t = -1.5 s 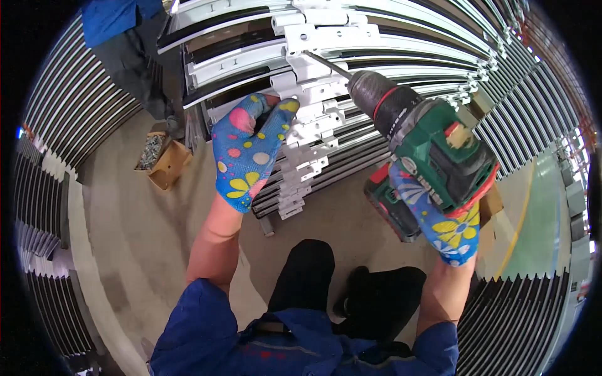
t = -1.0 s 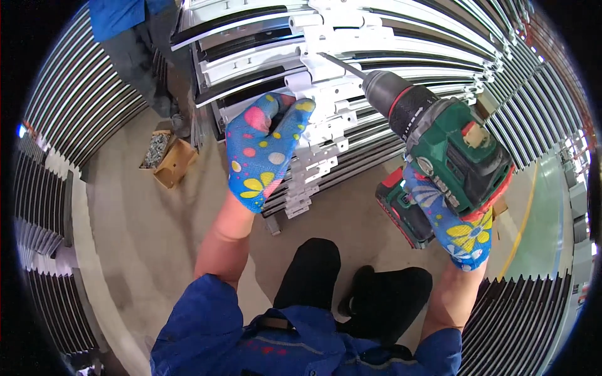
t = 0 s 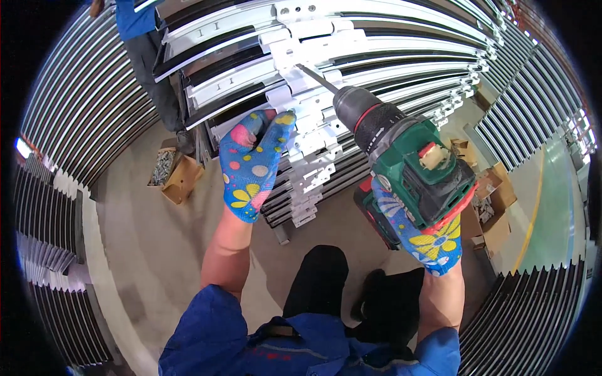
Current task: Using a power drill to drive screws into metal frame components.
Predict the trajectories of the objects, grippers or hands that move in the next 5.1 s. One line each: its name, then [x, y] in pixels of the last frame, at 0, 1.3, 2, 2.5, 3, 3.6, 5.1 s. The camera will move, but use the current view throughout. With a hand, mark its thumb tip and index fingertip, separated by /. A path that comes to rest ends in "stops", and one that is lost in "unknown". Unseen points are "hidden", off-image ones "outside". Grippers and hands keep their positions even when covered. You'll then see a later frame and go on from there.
green cordless power drill: [409, 164] [380, 275] [373, 275] [378, 271] [400, 276] [396, 169] [393, 176]
left hand: [287, 119]/[284, 114] [312, 239]/[318, 241] [306, 238]/[310, 239] [300, 231]/[305, 234] [321, 203]/[321, 201] [324, 106]/[307, 67] [301, 287]/[307, 278]
right hand: [383, 191]/[381, 164] [372, 288]/[368, 277] [370, 285]/[365, 276] [372, 285]/[367, 272] [386, 286]/[387, 272] [375, 202]/[382, 175] [372, 263]/[362, 222]

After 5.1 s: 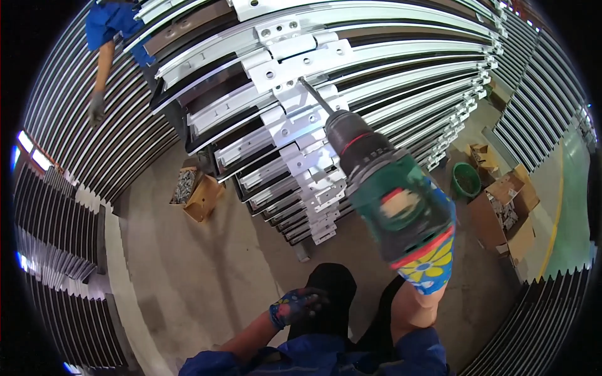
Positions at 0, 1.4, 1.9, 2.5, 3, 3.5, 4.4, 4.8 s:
green cordless power drill: [388, 191] [447, 283] [430, 281] [419, 284] [413, 220] [404, 204] [400, 199] [428, 179]
small metal screw: hidden hidden [354, 257] [344, 254] [305, 131] [299, 119] hidden hidden
left hand: [317, 303]/[324, 294] [380, 266]/[386, 267] [341, 255]/[349, 254] [333, 248]/[338, 251] [294, 184]/[282, 175] [301, 164]/[293, 156] [305, 160]/[298, 163] [306, 161]/[303, 165]
right hand: [368, 283]/[355, 241] [432, 298]/[440, 277] [416, 295]/[415, 286] [402, 297]/[397, 284] [379, 237]/[377, 222] [371, 222]/[375, 220] [365, 224]/[373, 206] [425, 203]/[435, 174]

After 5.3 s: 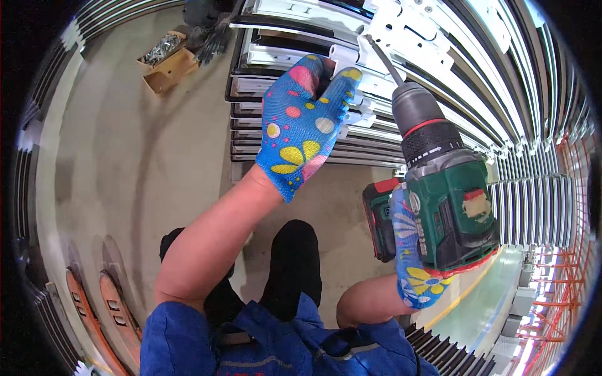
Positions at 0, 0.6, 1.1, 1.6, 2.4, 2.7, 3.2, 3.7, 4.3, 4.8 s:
green cordless power drill: [444, 186] [431, 189] [419, 189] [414, 188] [419, 184] [424, 188] [407, 203] [397, 193] [409, 192] [402, 198]
right hand: [417, 206]/[447, 183] [427, 211]/[399, 185] [391, 205]/[424, 182] [389, 202]/[413, 184] [384, 185]/[400, 170] [377, 190]/[394, 167] [384, 204]/[383, 184] [385, 213]/[363, 185] [360, 204]/[402, 180] [353, 219]/[382, 189]

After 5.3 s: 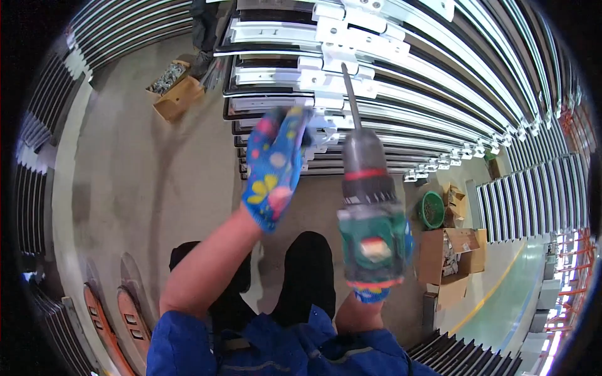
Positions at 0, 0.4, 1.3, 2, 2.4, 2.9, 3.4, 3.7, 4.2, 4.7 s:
green cordless power drill: [371, 226] [364, 253] [355, 257] [370, 254] [388, 204] [396, 190] [403, 191] [404, 190] [388, 184] [375, 172]
small metal screw: hidden hidden [293, 160] [327, 104] [349, 53] [352, 49] hidden hidden hidden hidden
left hand: [300, 130]/[301, 114] [288, 166]/[296, 151] [288, 153]/[302, 143] [303, 159]/[322, 145] [297, 166]/[307, 150] [298, 146]/[310, 151] [310, 149]/[318, 155] [317, 149]/[323, 156] [325, 154]/[330, 158] [312, 153]/[321, 154]
right hand: [354, 233]/[362, 204] [331, 258]/[337, 247] [332, 262]/[334, 254] [333, 266]/[339, 256] [342, 197]/[349, 196] [350, 193]/[383, 171] [375, 202]/[410, 178] [371, 201]/[408, 177] [371, 195]/[399, 172] [371, 182]/[393, 154]

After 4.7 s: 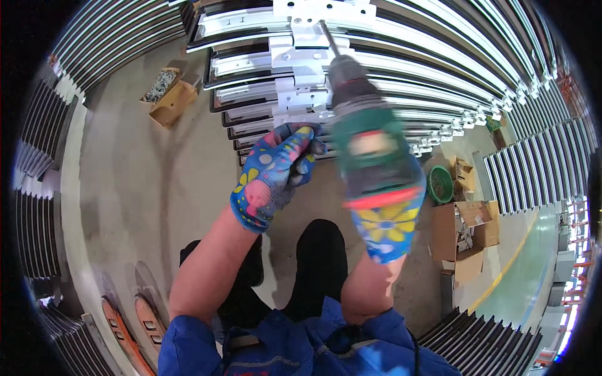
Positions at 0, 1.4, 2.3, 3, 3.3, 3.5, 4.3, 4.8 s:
green cordless power drill: [369, 141] [381, 233] [379, 193] [379, 186] [372, 178] [372, 177] [389, 174] [376, 184]
small metal screw: hidden [281, 133] [322, 61] [315, 58] [310, 59] [312, 60] hidden hidden
left hand: [304, 130]/[314, 131] [273, 119]/[282, 125] [295, 106]/[291, 94] [300, 101]/[296, 100] [301, 103]/[298, 102] [300, 104]/[296, 103] [303, 102]/[296, 102] [304, 100]/[298, 99]
right hand: [367, 151]/[385, 120] [350, 234]/[367, 213] [350, 190]/[347, 173] [339, 188]/[340, 175] [339, 177]/[340, 169] [342, 176]/[342, 168] [366, 185]/[389, 161] [355, 194]/[371, 172]

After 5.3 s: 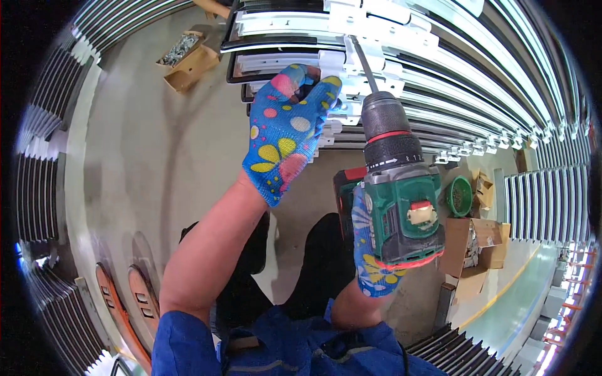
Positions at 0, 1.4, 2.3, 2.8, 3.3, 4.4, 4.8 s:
green cordless power drill: [399, 197] [385, 200] [375, 260] [374, 262] [374, 257] [365, 266] [366, 264]
left hand: [337, 83]/[329, 83] [333, 85]/[322, 83] [275, 122]/[291, 80] [279, 127]/[294, 100] [283, 124]/[306, 100] [306, 126]/[324, 100] [307, 118]/[328, 105]
right hand: [352, 208]/[389, 179] [353, 199]/[379, 173] [359, 254]/[369, 250] [342, 261]/[353, 242] [338, 262]/[352, 239] [329, 268]/[345, 248] [335, 261]/[350, 246]

